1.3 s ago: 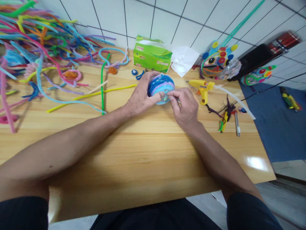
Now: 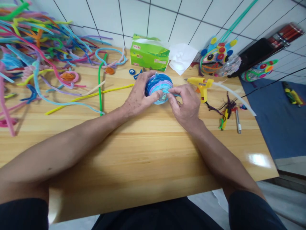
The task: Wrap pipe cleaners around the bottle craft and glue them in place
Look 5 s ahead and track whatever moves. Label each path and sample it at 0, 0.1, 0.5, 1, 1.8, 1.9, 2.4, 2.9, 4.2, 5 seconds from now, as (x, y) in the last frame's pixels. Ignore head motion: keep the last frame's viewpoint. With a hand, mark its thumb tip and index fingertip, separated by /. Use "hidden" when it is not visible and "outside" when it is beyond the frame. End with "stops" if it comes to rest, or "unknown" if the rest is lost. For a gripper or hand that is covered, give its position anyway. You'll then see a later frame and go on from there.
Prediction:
bottle craft wrapped in blue and purple pipe cleaners: (159, 88) (159, 88) (159, 88) (159, 88) (159, 88) (159, 88) (159, 88) (159, 88) (156, 88) (149, 88)
left hand: (161, 95)/(155, 74) (162, 97)/(156, 74) (162, 96)/(155, 74) (160, 96)/(155, 75) (159, 96)/(154, 75) (159, 96)/(154, 75) (160, 94)/(154, 75) (159, 96)/(154, 75) (155, 97)/(150, 74) unknown
right hand: (167, 94)/(166, 93) (168, 93)/(166, 94) (168, 92)/(166, 95) (167, 92)/(167, 94) (168, 92)/(167, 94) (168, 93)/(164, 94) (169, 93)/(163, 92) (169, 94)/(162, 93) (164, 95)/(156, 93) (156, 101)/(147, 94)

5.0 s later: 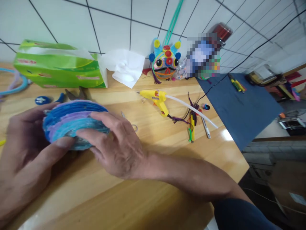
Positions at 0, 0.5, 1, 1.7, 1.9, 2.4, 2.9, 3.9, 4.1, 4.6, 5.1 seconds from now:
bottle craft wrapped in blue and purple pipe cleaners: (76, 124) (77, 123) (80, 123) (85, 123) (85, 123) (82, 123) (82, 123) (86, 123) stops
right hand: (96, 139)/(74, 134) (93, 135)/(73, 131) (95, 135)/(76, 129) (104, 140)/(80, 129) (105, 140)/(80, 130) (102, 139)/(83, 127) (103, 138)/(82, 129) (105, 140)/(80, 130) (105, 140)/(82, 128) (105, 140)/(82, 128) (101, 142)/(75, 132)

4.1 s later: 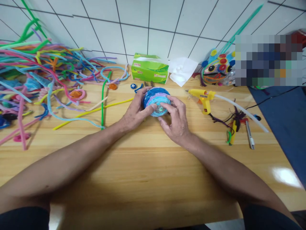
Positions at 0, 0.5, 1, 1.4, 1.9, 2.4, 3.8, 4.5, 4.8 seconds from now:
left hand: (156, 107)/(152, 89) (156, 108)/(152, 89) (156, 107)/(152, 88) (156, 107)/(152, 89) (156, 107)/(153, 88) (156, 107)/(153, 89) (153, 104)/(150, 95) (157, 107)/(156, 89) (158, 107)/(155, 89)
right hand: (161, 117)/(158, 103) (160, 117)/(158, 103) (160, 117)/(158, 103) (160, 117)/(157, 103) (161, 117)/(157, 103) (161, 116)/(157, 103) (160, 117)/(157, 103) (158, 118)/(162, 103) (167, 112)/(167, 106)

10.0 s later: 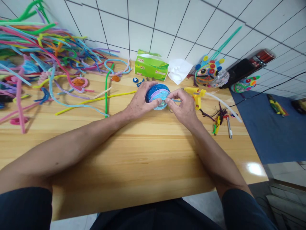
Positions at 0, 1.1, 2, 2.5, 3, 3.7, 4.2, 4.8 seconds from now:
yellow hot glue gun: (197, 95) (197, 95) (197, 95) (197, 95) (204, 92) (233, 90) (190, 106) (185, 105)
light blue pipe cleaner: (167, 99) (165, 100) (177, 94) (180, 91) (181, 91) (178, 87) (182, 86) (183, 85)
right hand: (163, 98)/(167, 100) (165, 101)/(166, 103) (187, 89)/(187, 93) (193, 104)/(203, 101) (197, 94)/(197, 95) (218, 96)/(219, 96) (179, 111)/(181, 111) (176, 109)/(175, 109)

